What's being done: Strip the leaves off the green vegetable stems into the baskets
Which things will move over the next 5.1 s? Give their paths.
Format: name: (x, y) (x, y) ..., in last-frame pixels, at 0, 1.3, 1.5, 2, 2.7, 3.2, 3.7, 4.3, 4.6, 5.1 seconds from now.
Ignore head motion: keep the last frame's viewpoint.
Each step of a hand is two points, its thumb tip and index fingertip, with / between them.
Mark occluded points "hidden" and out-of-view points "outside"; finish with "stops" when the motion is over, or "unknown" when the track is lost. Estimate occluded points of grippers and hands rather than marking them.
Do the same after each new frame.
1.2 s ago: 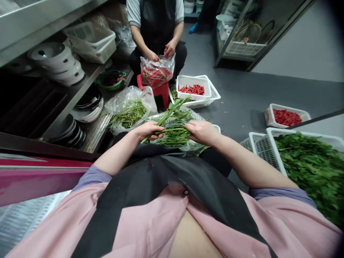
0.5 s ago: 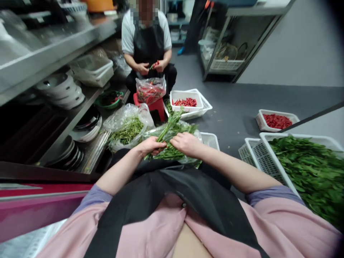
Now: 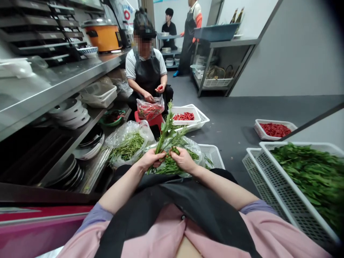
bunch of leafy green stems: (166, 133) (130, 115) (146, 115) (182, 127) (167, 131) (168, 130) (170, 132) (173, 139) (173, 139) (146, 108)
handful of stripped green leaves: (175, 150) (192, 147) (186, 142) (201, 135) (201, 145) (197, 141) (194, 159) (182, 150) (177, 155) (231, 131)
left hand: (167, 153)/(164, 156) (134, 126)/(133, 128) (144, 130)/(147, 133) (171, 143)/(175, 150) (165, 147)/(167, 150) (167, 148)/(166, 151) (169, 149)/(167, 152) (173, 155)/(168, 155) (171, 155)/(167, 157) (147, 134)/(147, 135)
right hand: (170, 152)/(170, 155) (186, 146)/(185, 144) (182, 141)/(179, 138) (192, 141)/(194, 142) (197, 149)/(201, 151) (192, 140)/(191, 140) (183, 155)/(183, 157) (180, 152)/(181, 153) (174, 157)/(174, 158) (225, 127)/(224, 129)

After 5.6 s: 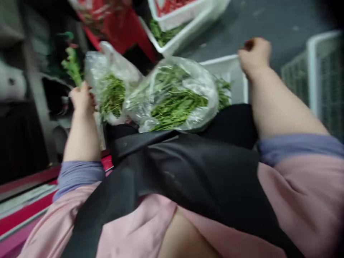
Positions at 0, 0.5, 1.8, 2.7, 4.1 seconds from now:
bunch of leafy green stems: (104, 41) (150, 67) (111, 85) (83, 101) (110, 72)
right hand: (240, 50)/(243, 53) (158, 83)/(162, 86) (127, 108)/(138, 104) (108, 61)/(103, 57) (187, 60)/(192, 72)

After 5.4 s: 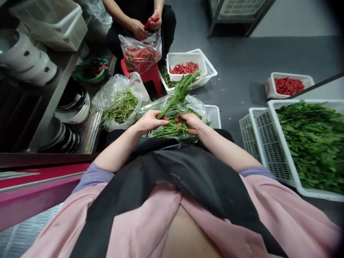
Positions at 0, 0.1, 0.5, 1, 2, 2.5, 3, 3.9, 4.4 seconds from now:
bunch of leafy green stems: (177, 95) (178, 99) (169, 96) (115, 93) (172, 102) (165, 97) (165, 98) (158, 91) (150, 90)
handful of stripped green leaves: (183, 125) (181, 127) (179, 131) (191, 118) (191, 106) (188, 114) (200, 104) (188, 107) (227, 32)
left hand: (171, 125)/(166, 124) (172, 126)/(167, 125) (169, 120)/(166, 120) (122, 98)/(120, 98) (161, 115)/(163, 120) (164, 115)/(162, 118) (157, 115)/(157, 118) (151, 113)/(152, 115) (147, 112)/(146, 114)
right hand: (177, 113)/(180, 116) (172, 116)/(176, 120) (169, 125)/(173, 127) (188, 107)/(192, 110) (187, 109)/(185, 106) (183, 117)/(186, 121) (200, 98)/(201, 103) (181, 107)/(178, 107) (199, 38)/(200, 47)

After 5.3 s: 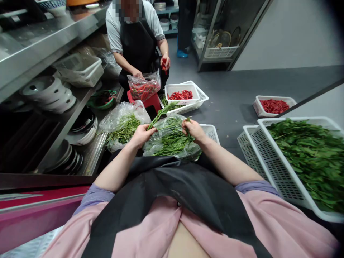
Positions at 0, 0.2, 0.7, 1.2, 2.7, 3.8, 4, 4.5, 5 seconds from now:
bunch of leafy green stems: (160, 115) (166, 123) (167, 126) (122, 109) (158, 114) (170, 125) (165, 113) (169, 116) (170, 121)
handful of stripped green leaves: (188, 128) (185, 137) (175, 141) (191, 125) (198, 121) (188, 123) (198, 136) (181, 143) (175, 143)
left hand: (158, 129)/(157, 132) (163, 134)/(162, 135) (162, 136)/(160, 140) (126, 118)/(125, 119) (156, 129)/(155, 130) (163, 134)/(163, 136) (160, 129)/(161, 128) (164, 130)/(165, 129) (164, 133)/(163, 134)
right hand: (183, 122)/(185, 124) (175, 126)/(178, 128) (166, 137)/(171, 139) (185, 116)/(188, 119) (193, 121)/(193, 122) (186, 121)/(189, 124) (187, 120)/(190, 123) (168, 132)/(168, 135) (163, 135)/(166, 136)

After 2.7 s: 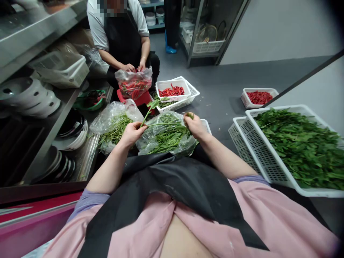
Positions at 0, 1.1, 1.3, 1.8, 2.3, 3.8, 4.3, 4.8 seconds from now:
bunch of leafy green stems: (149, 111) (162, 122) (156, 110) (161, 113) (162, 118) (169, 122) (170, 127) (170, 129)
handful of stripped green leaves: (189, 116) (180, 118) (190, 130) (175, 139) (170, 139) (200, 131) (194, 133) (188, 133)
left hand: (149, 127)/(148, 128) (156, 131)/(157, 133) (152, 127)/(154, 126) (157, 128)/(158, 127) (157, 130)/(157, 131) (157, 126)/(158, 123) (160, 131)/(162, 128) (160, 133)/(162, 131)
right hand: (185, 116)/(185, 118) (178, 117)/(181, 120) (179, 115)/(182, 119) (161, 129)/(162, 132) (156, 132)/(159, 134) (186, 121)/(187, 123) (181, 129)/(181, 132) (183, 130)/(186, 133)

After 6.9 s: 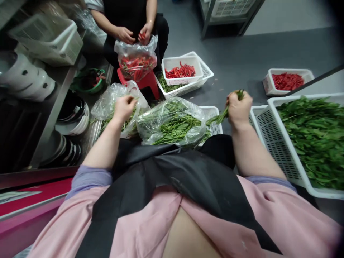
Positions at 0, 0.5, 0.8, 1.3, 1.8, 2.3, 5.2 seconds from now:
bunch of leafy green stems: hidden hidden hidden hidden (169, 133) (173, 138) hidden
left hand: (138, 104)/(138, 103) (154, 138)/(154, 138) (158, 146)/(157, 135) (158, 144)/(159, 140) (160, 147)/(160, 138) (158, 149)/(159, 143) (124, 54)/(118, 67)

